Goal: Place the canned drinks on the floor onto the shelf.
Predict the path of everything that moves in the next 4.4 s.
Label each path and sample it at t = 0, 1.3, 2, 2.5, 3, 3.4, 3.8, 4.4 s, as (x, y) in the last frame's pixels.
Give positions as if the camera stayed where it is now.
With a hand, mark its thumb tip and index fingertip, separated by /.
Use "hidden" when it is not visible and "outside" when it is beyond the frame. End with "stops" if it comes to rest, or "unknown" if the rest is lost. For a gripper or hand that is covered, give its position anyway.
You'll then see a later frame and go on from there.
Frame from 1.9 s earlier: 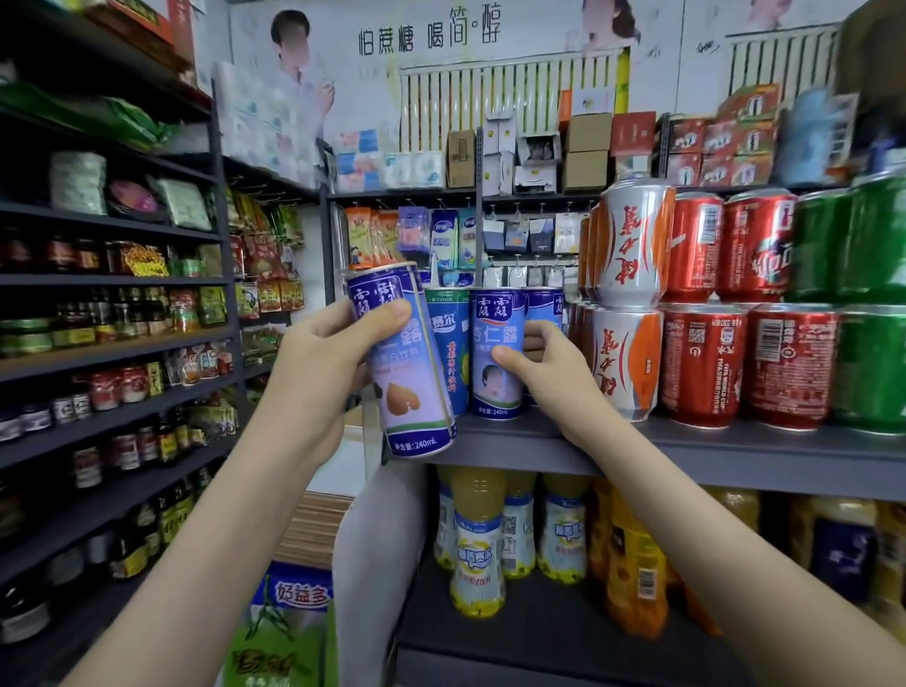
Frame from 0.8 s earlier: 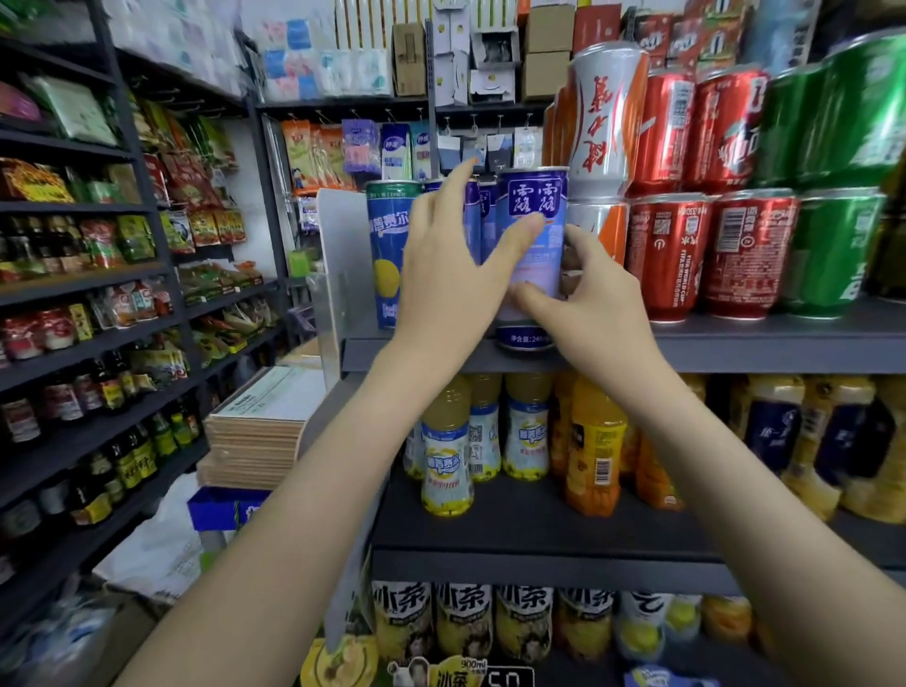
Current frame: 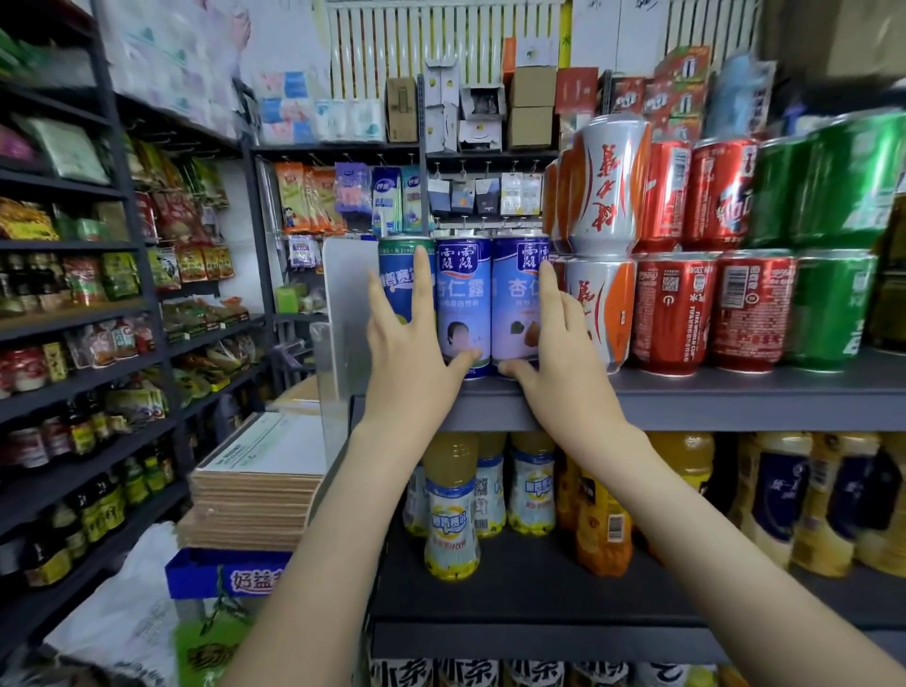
blue almond drink can: hidden hidden outside outside outside outside outside (658, 44)
blue almond drink can: hidden hidden outside outside outside outside outside (356, 35)
left hand: (480, 343)/(414, 244) outside outside outside outside outside outside outside/(409, 32)
right hand: (506, 357)/(546, 257) outside outside outside outside outside outside (618, 62)/(584, 73)

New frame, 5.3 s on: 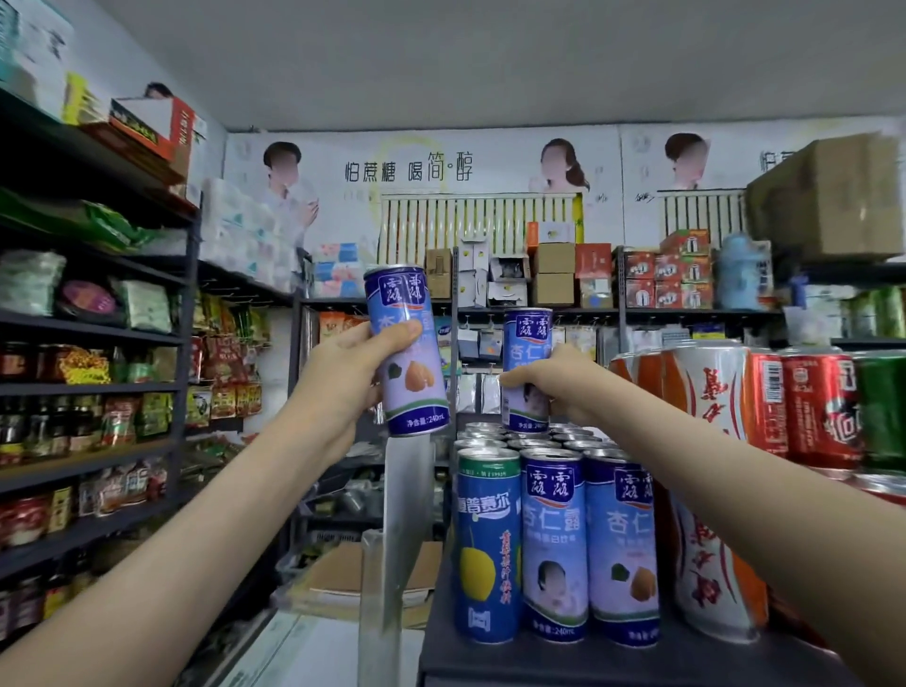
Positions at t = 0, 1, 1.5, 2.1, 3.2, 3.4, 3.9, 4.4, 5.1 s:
blue almond drink can: (527, 370) (528, 375) (519, 319) (529, 382) (527, 372) (526, 350) (535, 372) stops
blue almond drink can: (408, 350) (428, 367) (397, 354) (410, 365) (419, 367) (429, 354) (475, 371) stops
left hand: (418, 327)/(420, 323) (439, 344)/(439, 343) (407, 328)/(408, 333) (420, 342)/(422, 337) (429, 345)/(430, 340) (441, 333)/(440, 331) (482, 352)/(482, 352) (488, 358)/(490, 360) (487, 354)/(493, 354)
right hand: (495, 384)/(512, 375) (502, 388)/(520, 375) (524, 347)/(504, 302) (537, 375)/(488, 371) (541, 365)/(510, 345) (539, 361)/(537, 345) (510, 389)/(518, 376) stops

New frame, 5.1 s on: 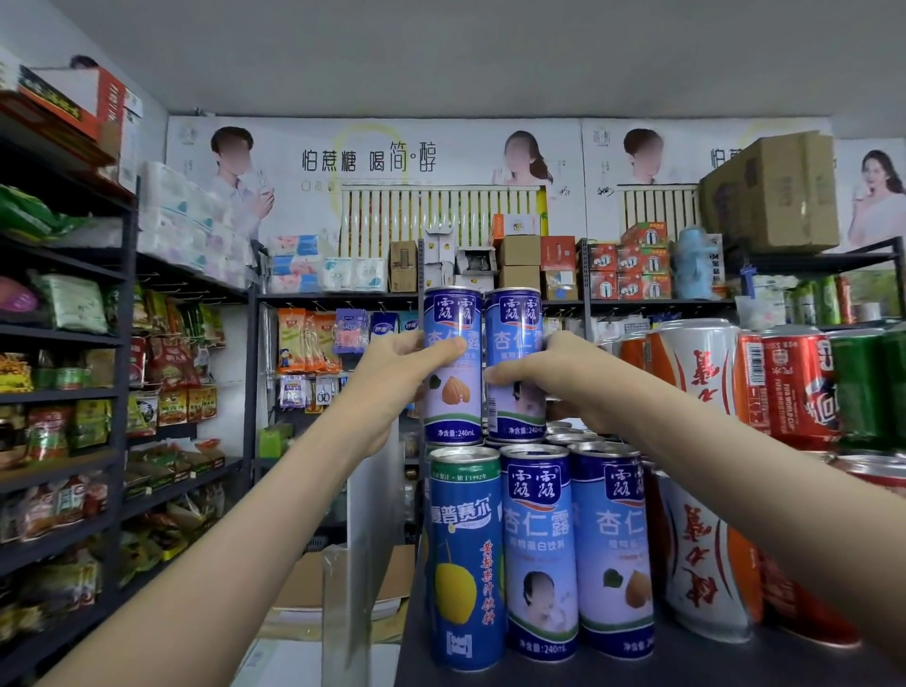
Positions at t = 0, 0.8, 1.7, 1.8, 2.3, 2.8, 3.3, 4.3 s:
blue almond drink can: (515, 365) (507, 363) (499, 367) (499, 366) (502, 367) (500, 366) (501, 366) (497, 373)
blue almond drink can: (453, 365) (416, 347) (382, 359) (385, 364) (391, 367) (395, 357) (411, 351) (544, 332)
left hand: (460, 342)/(466, 342) (429, 321)/(425, 319) (395, 336)/(391, 330) (395, 340)/(393, 336) (403, 345)/(399, 341) (405, 333)/(402, 332) (424, 325)/(418, 322) (559, 320)/(544, 291)
right hand: (481, 380)/(495, 367) (471, 377)/(496, 369) (466, 380)/(485, 374) (468, 382)/(485, 376) (471, 380)/(488, 370) (456, 377)/(486, 379) (472, 373)/(500, 371) (519, 272)/(535, 277)

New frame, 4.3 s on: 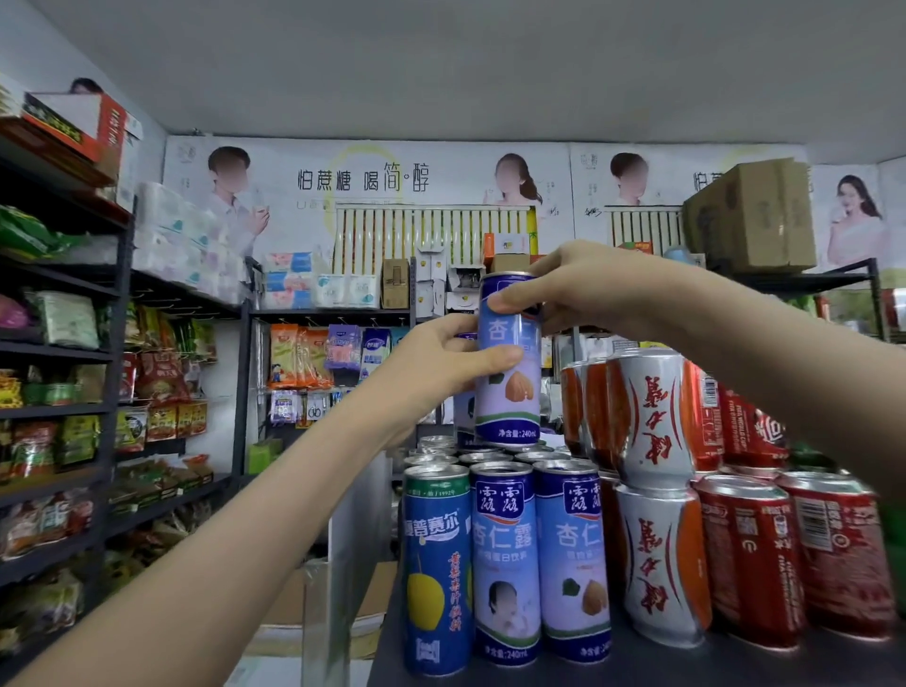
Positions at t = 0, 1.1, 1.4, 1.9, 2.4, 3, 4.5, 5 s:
blue almond drink can: (508, 360) (483, 389) (483, 388) (482, 388) (480, 388) (466, 374) stops
left hand: (521, 349)/(509, 322) (492, 398)/(479, 391) (495, 400)/(476, 385) (492, 414)/(480, 383) (491, 406)/(452, 364) (540, 433)/(471, 361) unknown
right hand: (485, 306)/(503, 308) (456, 345)/(491, 322) (461, 359)/(491, 325) (459, 379)/(491, 348) (483, 375)/(513, 338) (585, 413)/(592, 361) unknown

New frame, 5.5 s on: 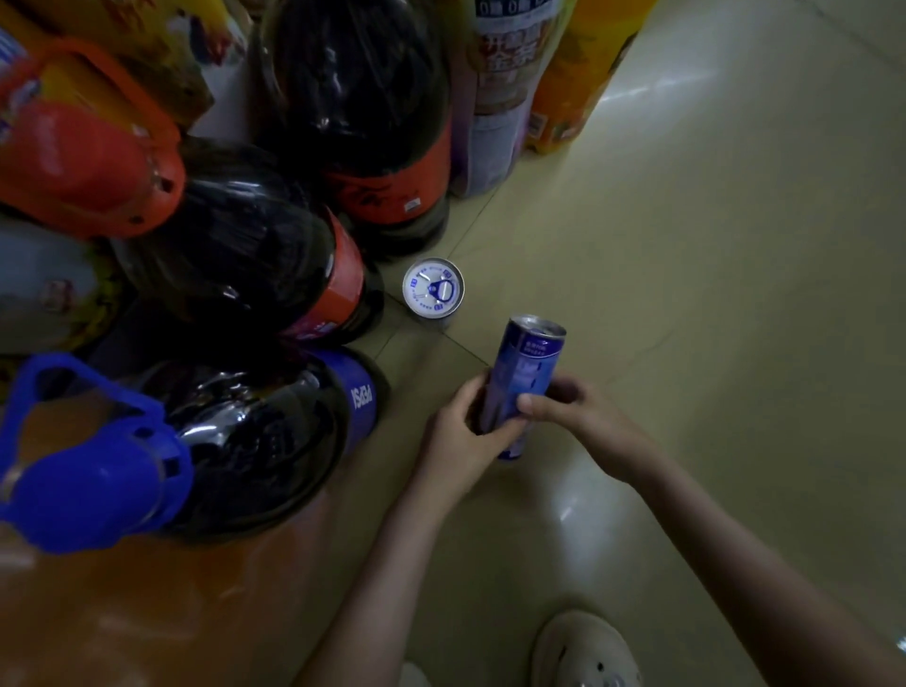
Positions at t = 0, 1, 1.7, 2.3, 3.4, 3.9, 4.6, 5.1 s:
blue almond drink can: (520, 385) (481, 507) hidden hidden hidden hidden hidden hidden
blue almond drink can: (433, 293) (562, 343) hidden hidden hidden hidden hidden hidden
left hand: (535, 422)/(512, 375) (509, 531)/(488, 504) unknown
right hand: (514, 406)/(503, 392) (517, 386)/(542, 330) unknown

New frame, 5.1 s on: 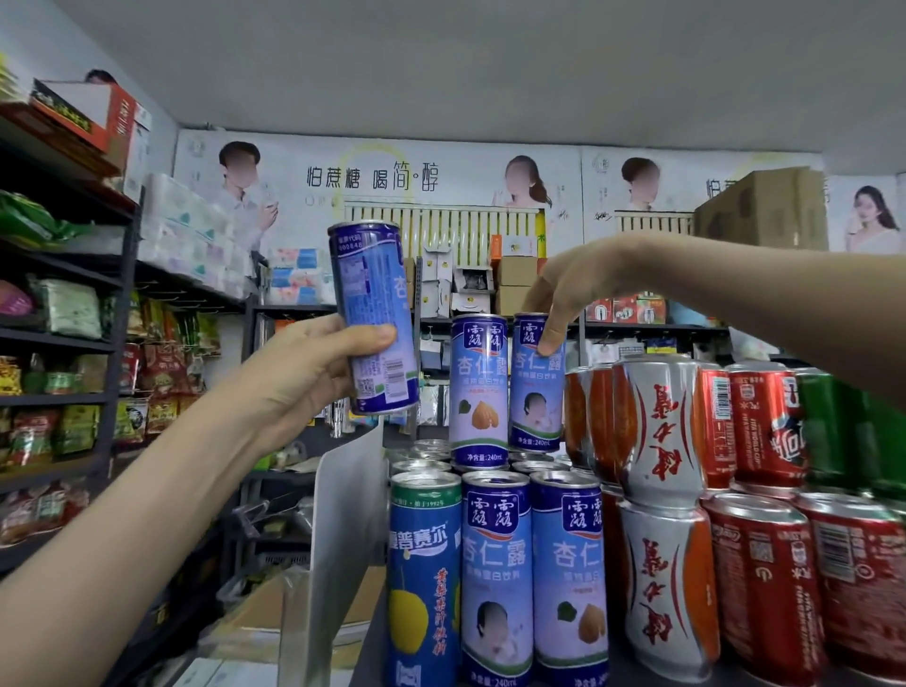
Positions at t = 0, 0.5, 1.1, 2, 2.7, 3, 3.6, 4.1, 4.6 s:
blue almond drink can: (374, 319) (384, 335) (405, 336) (421, 329) (417, 334) (412, 351) (420, 367) (412, 366) (407, 367)
blue almond drink can: (538, 382) (532, 393) (531, 397) stops
left hand: (398, 352)/(401, 329) (415, 368)/(409, 346) (431, 362)/(430, 348) (442, 348)/(445, 341) (442, 354)/(442, 349) (436, 372)/(437, 364) (442, 388)/(443, 378) (436, 388)/(435, 378) (432, 389)/(433, 378)
right hand: (535, 349)/(522, 324) (526, 358)/(517, 327) (528, 360)/(515, 336) (522, 356)/(516, 324) (529, 364)/(516, 332) (526, 363)/(517, 334) (519, 362)/(509, 334) (520, 363)/(511, 330) (513, 358)/(515, 336)

